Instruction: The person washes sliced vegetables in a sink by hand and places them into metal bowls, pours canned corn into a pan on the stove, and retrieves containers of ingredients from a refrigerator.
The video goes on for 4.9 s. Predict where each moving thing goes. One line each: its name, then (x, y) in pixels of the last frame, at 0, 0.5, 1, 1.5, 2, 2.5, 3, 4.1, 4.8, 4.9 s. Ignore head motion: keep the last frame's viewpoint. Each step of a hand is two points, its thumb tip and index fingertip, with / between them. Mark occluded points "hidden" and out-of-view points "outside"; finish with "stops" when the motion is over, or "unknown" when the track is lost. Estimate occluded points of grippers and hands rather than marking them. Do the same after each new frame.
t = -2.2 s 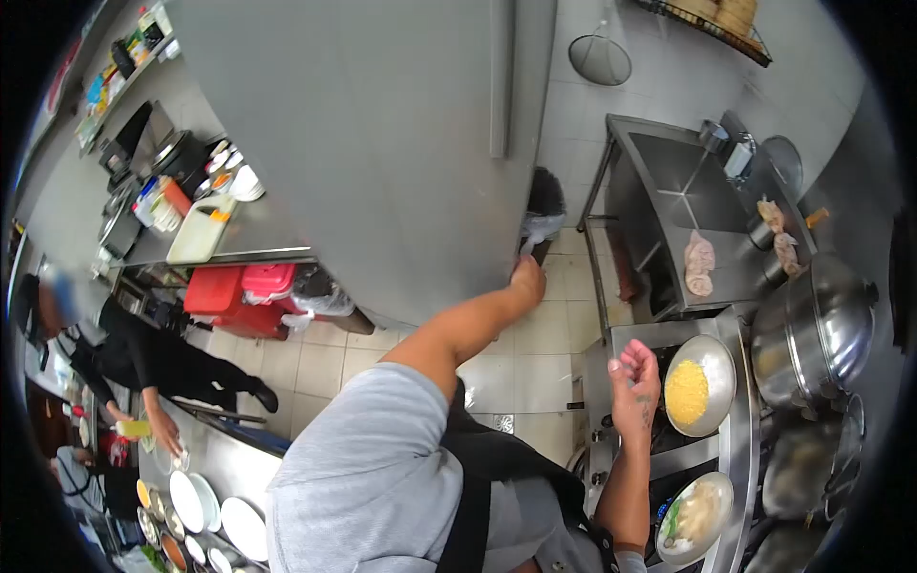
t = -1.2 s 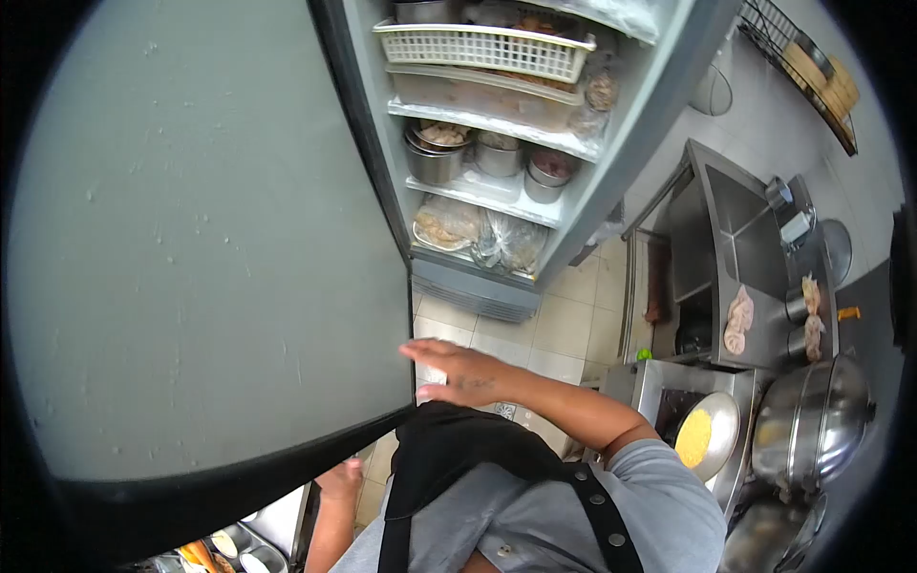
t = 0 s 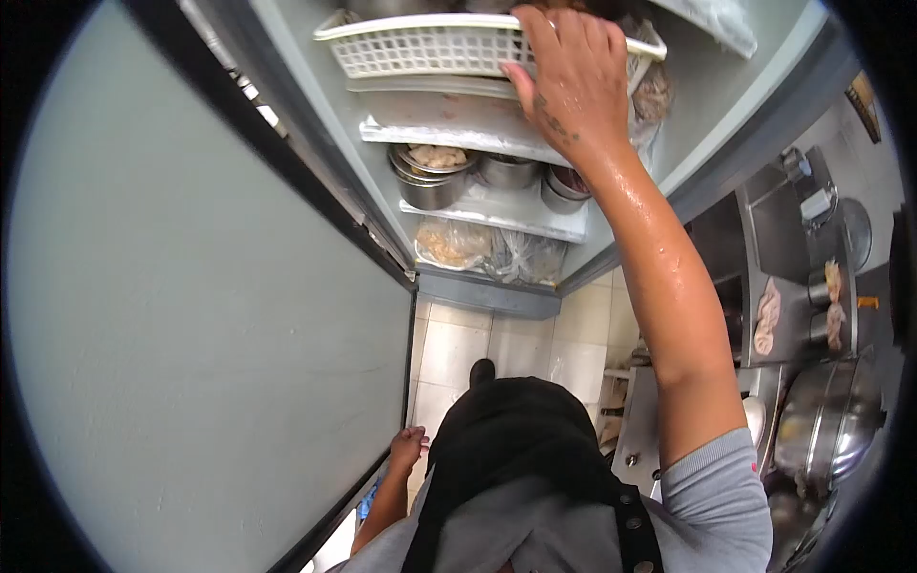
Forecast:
left hand: (422, 429)/(425, 433) (445, 349)/(446, 353) (470, 276)/(473, 278) (469, 315)/(454, 311) (495, 422)/(483, 402) (497, 426)/(487, 416) (495, 423)/(486, 416) (501, 370)/(493, 362) outside outside
right hand: (517, 67)/(523, 18) (519, 66)/(525, 24) (530, 69)/(524, 12) (520, 239)/(525, 219) (535, 307)/(551, 280) (513, 327)/(518, 309) (505, 267)/(509, 244) (552, 418)/(552, 399) outside outside

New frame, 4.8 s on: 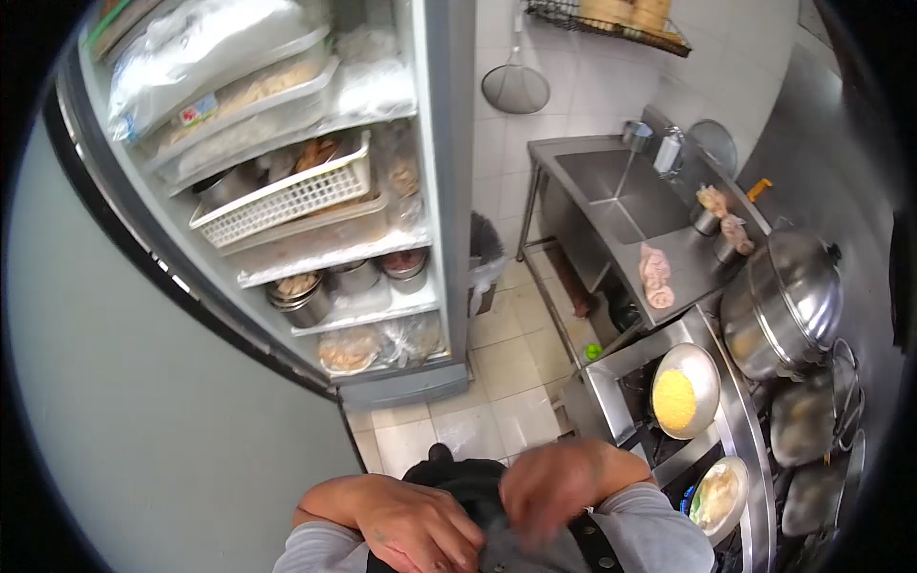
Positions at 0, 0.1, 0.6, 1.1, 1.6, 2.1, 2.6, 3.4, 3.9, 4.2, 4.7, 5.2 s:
steel bowl of raw pink meat: (404, 264) (404, 264) (404, 264) (404, 264) (404, 264) (404, 264) (395, 270) (399, 318) (404, 356) (404, 341) (383, 344) (380, 326)
steel bowl of beige minced food: (408, 282) (408, 282) (408, 282) (408, 282) (408, 282) (408, 282) (408, 282) (410, 352) (410, 390) (395, 384) (385, 368) (377, 358)
left hand: outside outside outside (524, 572)/(536, 569) (468, 567)/(478, 561) (383, 500)/(390, 490) (392, 311)/(403, 311) (373, 352)/(397, 324) (381, 378)/(400, 360) (383, 381)/(399, 360) (361, 372)/(385, 353) (353, 371)/(376, 350)
right hand: (541, 534)/(522, 536) outside outside outside (498, 563)/(484, 572) (410, 416)/(406, 401) (402, 269)/(401, 265) (411, 340)/(407, 336) (422, 371)/(418, 370) (418, 357)/(420, 358) (399, 354)/(401, 354) (399, 335)/(399, 334)

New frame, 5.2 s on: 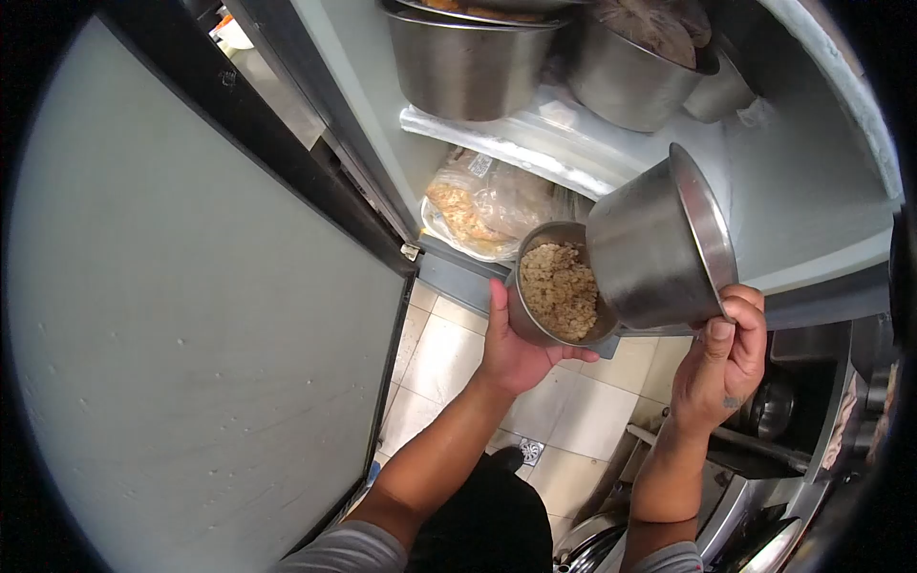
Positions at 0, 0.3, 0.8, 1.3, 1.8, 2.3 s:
steel bowl of raw pink meat: (663, 241) (660, 252) (769, 200) (766, 151) (753, 136) (753, 136)
steel bowl of beige minced food: (560, 285) (566, 288) (685, 264) (713, 200) (715, 162) (715, 162)
left hand: (488, 279)/(563, 263) (498, 278)/(574, 264) (601, 206)/(691, 218) (670, 169)/(704, 211) (392, 14)/(410, 36) (428, 26)/(432, 49)
right hand: (718, 316)/(712, 308) (709, 319)/(705, 311) (793, 293)/(790, 285) (759, 196)/(783, 179) (652, 139)/(683, 107) outside/(559, 22)

